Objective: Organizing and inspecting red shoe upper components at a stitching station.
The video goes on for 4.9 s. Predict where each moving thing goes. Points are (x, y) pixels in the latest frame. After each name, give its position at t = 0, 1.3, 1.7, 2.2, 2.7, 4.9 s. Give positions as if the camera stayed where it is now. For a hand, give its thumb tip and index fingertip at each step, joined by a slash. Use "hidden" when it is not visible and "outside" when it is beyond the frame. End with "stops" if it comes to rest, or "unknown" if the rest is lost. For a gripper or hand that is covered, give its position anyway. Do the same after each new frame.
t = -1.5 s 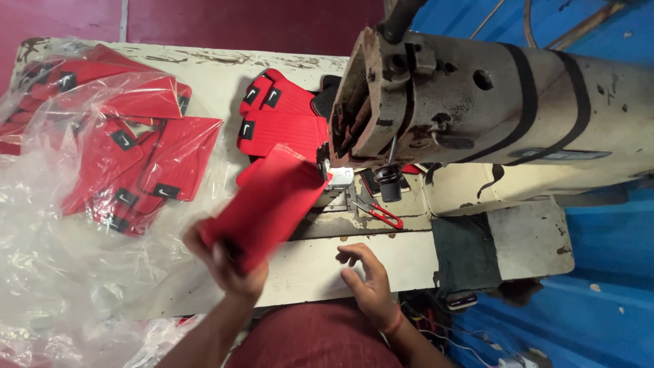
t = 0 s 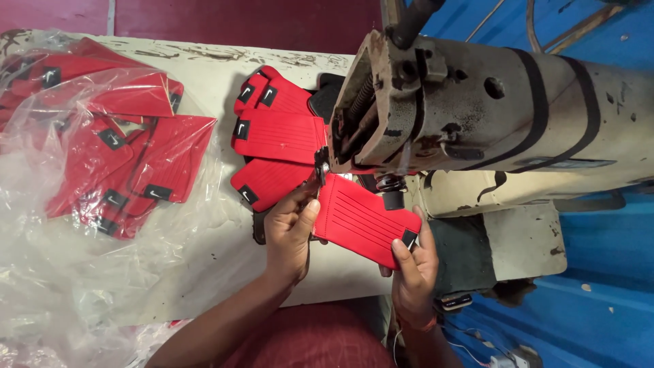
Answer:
red shoe tongue with black label: (365, 222) (362, 185) (352, 177) (354, 177) (294, 145) (274, 196)
left hand: (315, 204)/(318, 183) (311, 175)/(302, 165) (309, 157)/(304, 144) (314, 151)/(319, 156) (303, 189)/(302, 176) (294, 209)/(286, 192)
right hand: (399, 243)/(415, 208) (407, 179)/(409, 177) (403, 170)/(409, 153) (403, 170)/(407, 153) (342, 249)/(348, 229) unknown

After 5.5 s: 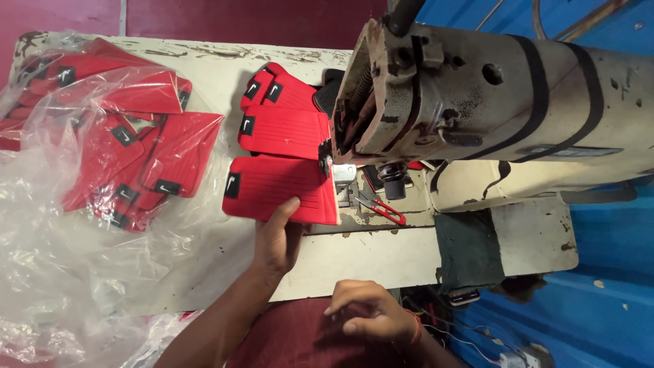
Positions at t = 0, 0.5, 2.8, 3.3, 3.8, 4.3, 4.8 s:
red shoe tongue with black label: (281, 189) (281, 185) (258, 117) (256, 114) (273, 130) stops
clear plastic bag of red pieces: (107, 189) (107, 189) (107, 189) (107, 189) (107, 189) (94, 201) (93, 188)
left hand: (294, 203)/(292, 187) (300, 193)/(290, 177) (290, 130)/(287, 123) (272, 128)/(267, 121) (246, 234)/(223, 214) (48, 284)/(20, 269) (182, 229)/(119, 184)
right hand: (347, 332)/(332, 318) (411, 254)/(422, 238) unknown

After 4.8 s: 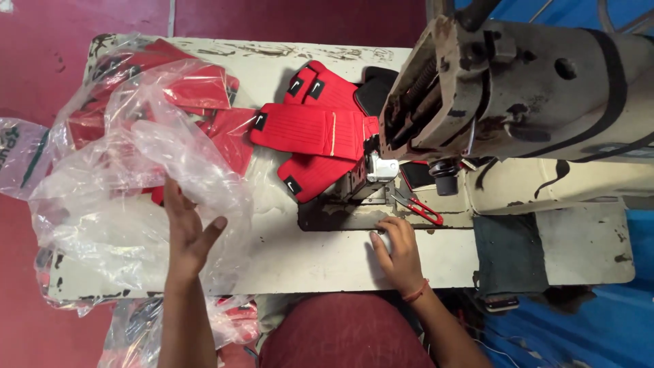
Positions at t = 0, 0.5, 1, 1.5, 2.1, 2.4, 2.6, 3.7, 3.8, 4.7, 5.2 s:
clear plastic bag of red pieces: (143, 179) (147, 177) (147, 174) (152, 169) (161, 167) (169, 170) (171, 172) (163, 172) stops
left hand: (223, 221)/(168, 176) (232, 205)/(189, 174) (231, 208)/(198, 180) (226, 211)/(222, 199) (228, 207)/(226, 200) (235, 205)/(230, 202) (236, 204)/(233, 195) (237, 205)/(231, 194) (238, 206)/(232, 192) (238, 208)/(233, 197) (239, 208)/(234, 198)
right hand: (373, 236)/(379, 225) (372, 234)/(377, 225) (369, 233)/(373, 225) (367, 231)/(373, 221) (377, 229)/(381, 221) (388, 232)/(390, 224) (391, 233)/(393, 225) (394, 235)/(396, 229) stops

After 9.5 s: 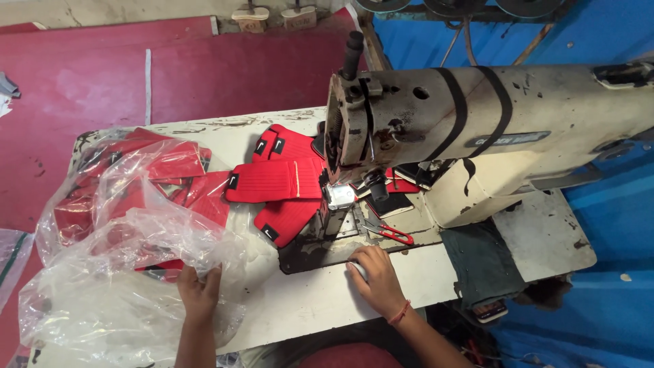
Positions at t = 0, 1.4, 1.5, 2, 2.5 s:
clear plastic bag of red pieces: (137, 248) (155, 248) (159, 248) (158, 241) (162, 242)
left hand: (215, 267)/(212, 259) (255, 266)/(243, 252) (271, 272)/(254, 246) (183, 253)/(150, 229) (138, 248)/(113, 217)
right hand: (349, 267)/(352, 261) (314, 287)/(320, 257) (278, 302)/(289, 247) (272, 260)/(262, 252) (304, 270)/(311, 244)

